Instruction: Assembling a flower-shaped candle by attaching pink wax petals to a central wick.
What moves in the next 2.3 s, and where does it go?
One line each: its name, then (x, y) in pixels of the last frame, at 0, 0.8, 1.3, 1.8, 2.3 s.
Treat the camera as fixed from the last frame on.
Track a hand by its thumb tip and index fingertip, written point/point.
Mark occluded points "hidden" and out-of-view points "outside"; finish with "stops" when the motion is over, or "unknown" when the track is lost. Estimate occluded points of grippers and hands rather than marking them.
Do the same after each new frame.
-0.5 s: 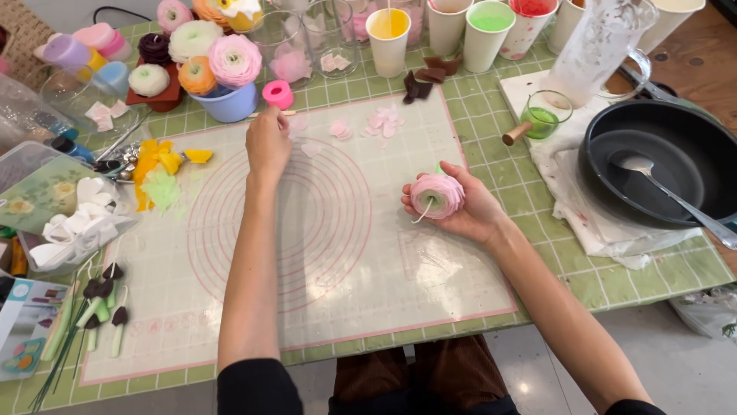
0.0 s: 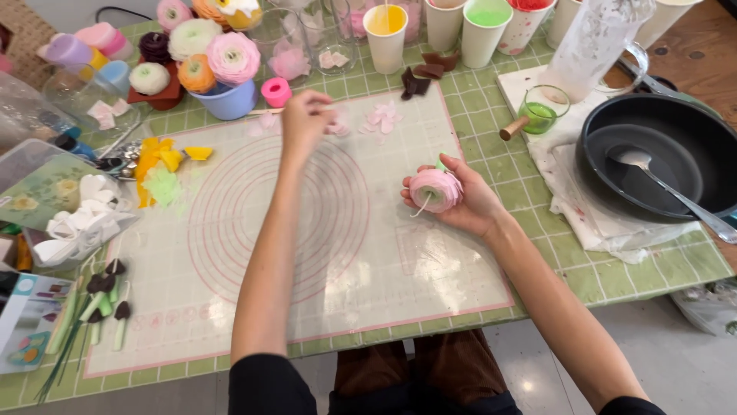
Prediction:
pale pink wax petal: hidden (286, 106) (573, 99) (641, 159) (627, 156)
left hand: (333, 112)/(330, 102) (290, 106)/(282, 105) (562, 96)/(569, 88) (628, 143)/(628, 148) (626, 148)/(626, 135)

